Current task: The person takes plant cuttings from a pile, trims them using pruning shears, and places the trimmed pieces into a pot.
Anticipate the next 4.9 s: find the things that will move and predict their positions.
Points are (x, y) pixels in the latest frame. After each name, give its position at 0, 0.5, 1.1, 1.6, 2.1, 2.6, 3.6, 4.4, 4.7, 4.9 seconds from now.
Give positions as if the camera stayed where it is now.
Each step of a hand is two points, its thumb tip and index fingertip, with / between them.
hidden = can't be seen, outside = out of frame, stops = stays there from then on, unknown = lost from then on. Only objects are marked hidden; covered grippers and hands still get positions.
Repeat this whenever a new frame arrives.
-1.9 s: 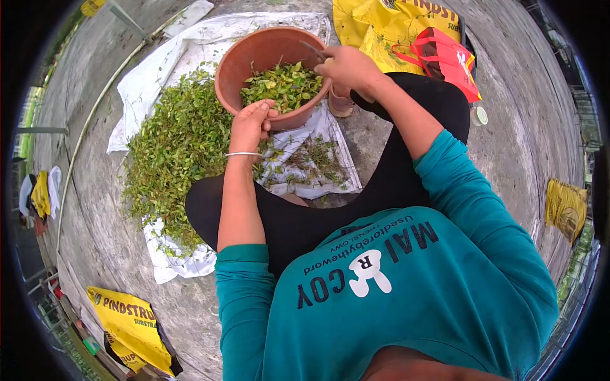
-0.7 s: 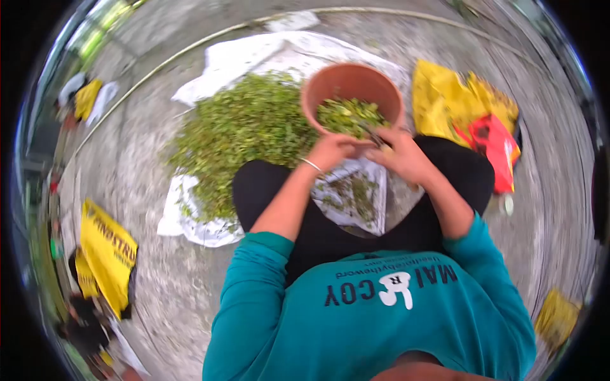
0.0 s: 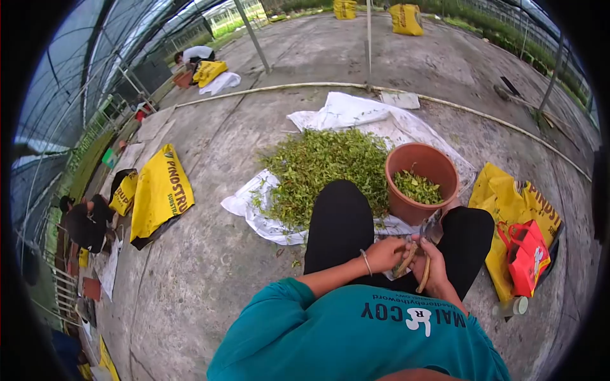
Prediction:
pruning shears with tan handles: (419, 250) (421, 262) (414, 281) (419, 281) (420, 270) (416, 248) (409, 220) (403, 236) (393, 241) (391, 243)
left hand: (400, 253)/(406, 249) (397, 277)/(398, 274) (393, 287)/(394, 283) (395, 288)/(395, 285) (399, 235)/(399, 237) (473, 240)/(464, 246) (389, 120)/(387, 125) (366, 141)/(355, 129) (319, 150)/(307, 139) (302, 131)/(298, 119)
right hand: (424, 241)/(413, 238) (425, 252)/(415, 249) (419, 273)/(410, 267) (420, 277)/(418, 261) (422, 264)/(418, 244) (413, 249)/(405, 241) (409, 224)/(400, 220) (401, 239)/(392, 232) (396, 247)/(385, 241) (397, 248)/(382, 242)

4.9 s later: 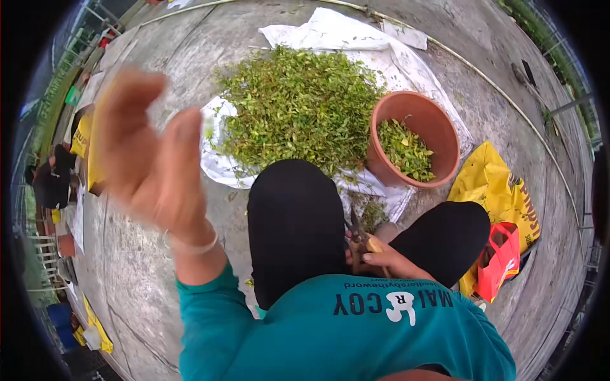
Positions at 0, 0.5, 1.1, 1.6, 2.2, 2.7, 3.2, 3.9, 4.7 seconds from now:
pruning shears with tan handles: (360, 243) (373, 231) (378, 243) (382, 249) (399, 248) (413, 121) (391, 114) (365, 144) (416, 107)
leafy green plant cutting: hidden hidden (235, 69) (305, 76) (326, 57) (380, 126) (358, 118) (343, 97) (354, 83)
left hand: (163, 100)/(148, 71) (283, 156)/(280, 158) (227, 63)/(233, 73) (243, 39)/(266, 39) (286, 25)/(304, 38) (364, 121)/(366, 133) (347, 123)/(358, 120) (335, 76)/(341, 74) (340, 74)/(339, 78)
right hand: (366, 256)/(348, 235) (375, 238)/(363, 222) (381, 255)/(367, 233) (380, 262)/(369, 239) (398, 263)/(386, 230) (427, 130)/(392, 102) (408, 140)/(372, 107) (373, 175)/(349, 138) (418, 136)/(400, 98)

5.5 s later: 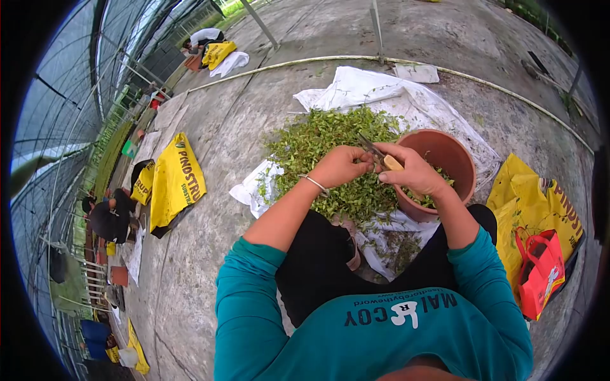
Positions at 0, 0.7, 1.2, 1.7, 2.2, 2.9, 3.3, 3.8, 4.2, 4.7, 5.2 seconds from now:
pruning shears with tan handles: (380, 157) (428, 123) (448, 142) (443, 169) (450, 164) (437, 178) (442, 174) (423, 166) (409, 171) (399, 177) (400, 175)
leafy green plant cutting: hidden hidden hidden hidden hidden hidden hidden hidden hidden (307, 115) (330, 129)
left hand: (367, 168)/(367, 168) (330, 146)/(321, 134) (415, 166)/(417, 171) (417, 162)/(415, 168) (427, 160)/(427, 167) (427, 140)/(430, 145) (421, 148)/(414, 148) (344, 159)/(336, 156) (330, 181)/(323, 180) (305, 122)/(303, 123) (318, 124)/(320, 128)
right hand: (383, 178)/(373, 149) (427, 130)/(418, 116) (443, 158)/(440, 140) (445, 187)/(444, 170) (451, 182)/(453, 173) (440, 193)/(440, 183) (443, 188)/(446, 183) (428, 181)/(432, 173) (414, 184)/(418, 176) (406, 191)/(410, 182) (407, 192)/(406, 177)

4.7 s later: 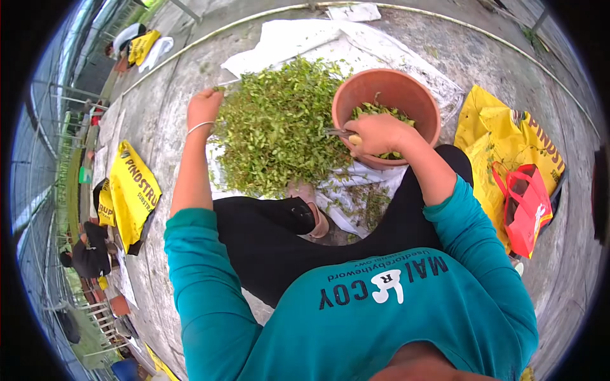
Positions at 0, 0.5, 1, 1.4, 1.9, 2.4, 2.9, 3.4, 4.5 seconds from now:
pruning shears with tan handles: (344, 134) (343, 133) (338, 128) (328, 119) (377, 71) (354, 92) (355, 103) (375, 110) (377, 106)
leafy green plant cutting: (221, 90) (241, 101) (296, 107) (326, 113) (356, 72) hidden hidden hidden hidden
stem with dark green leaves: hidden hidden hidden hidden hidden hidden (290, 101) (357, 109) (347, 108)
left hand: (220, 98)/(220, 99) (225, 101)/(230, 104) (281, 105)/(285, 113) (317, 135)/(313, 140) (315, 116)/(315, 119) (269, 76)/(282, 72) (280, 95)/(288, 102) (343, 123)/(342, 131) (331, 109)/(339, 112)
right hand: (356, 150)/(359, 136) (356, 153)/(352, 133) (339, 149)/(325, 119) (332, 142)/(319, 120) (369, 80)/(359, 63) (353, 99)/(340, 84) (358, 123)/(349, 112) (379, 130)/(377, 112) (377, 120)/(380, 118)

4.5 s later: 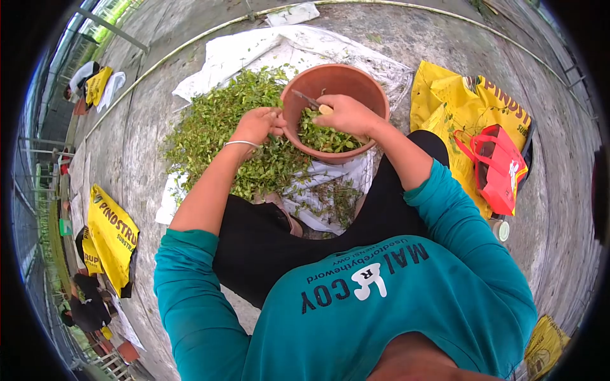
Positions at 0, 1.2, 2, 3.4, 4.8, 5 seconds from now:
pruning shears with tan handles: (315, 104) (308, 117) (292, 132) (301, 118) (317, 100) (320, 100)
stem with dark green leaves: (289, 112) (295, 118) (274, 115) (289, 123) (290, 97) (296, 98)
left hand: (273, 117)/(281, 118) (285, 119)/(290, 125) (268, 106)/(277, 107) (283, 120)/(289, 129) (285, 116)/(290, 119) (291, 113)/(296, 117)
right hand: (318, 118)/(321, 114) (315, 134)/(319, 132) (300, 147)/(302, 137) (307, 135)/(311, 129) (320, 119)/(322, 107) (323, 118)/(325, 104)

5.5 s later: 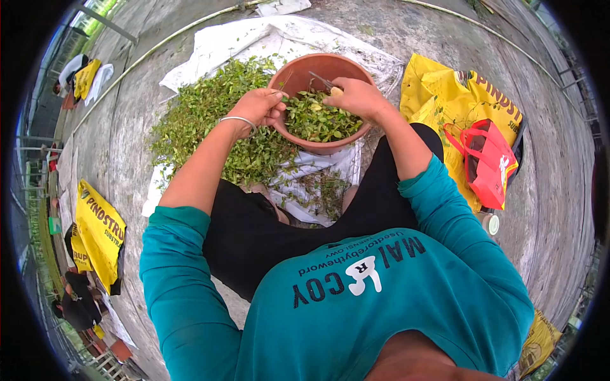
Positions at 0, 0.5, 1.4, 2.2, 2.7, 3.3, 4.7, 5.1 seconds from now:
pruning shears with tan handles: (328, 85) (300, 94) (297, 105) (304, 98) (291, 116) (272, 127) (257, 161) (274, 128)
stem with dark green leaves: (285, 97) (279, 106) (272, 95) hidden hidden hidden hidden hidden
leafy green plant cutting: hidden hidden hidden hidden hidden hidden (201, 142) (249, 163)
left hand: (281, 96)/(286, 99) (271, 104)/(280, 107) (271, 104)/(280, 96) (283, 99)/(289, 89) (203, 124)/(201, 111) (214, 153)/(209, 155) (174, 146)/(175, 140) (241, 173)/(239, 160)
right hand: (327, 97)/(335, 93) (302, 109)/(302, 100) (304, 125)/(302, 110) (310, 120)/(314, 107) (296, 132)/(302, 121) (281, 140)/(287, 126) (268, 176)/(248, 166) (278, 135)/(250, 131)

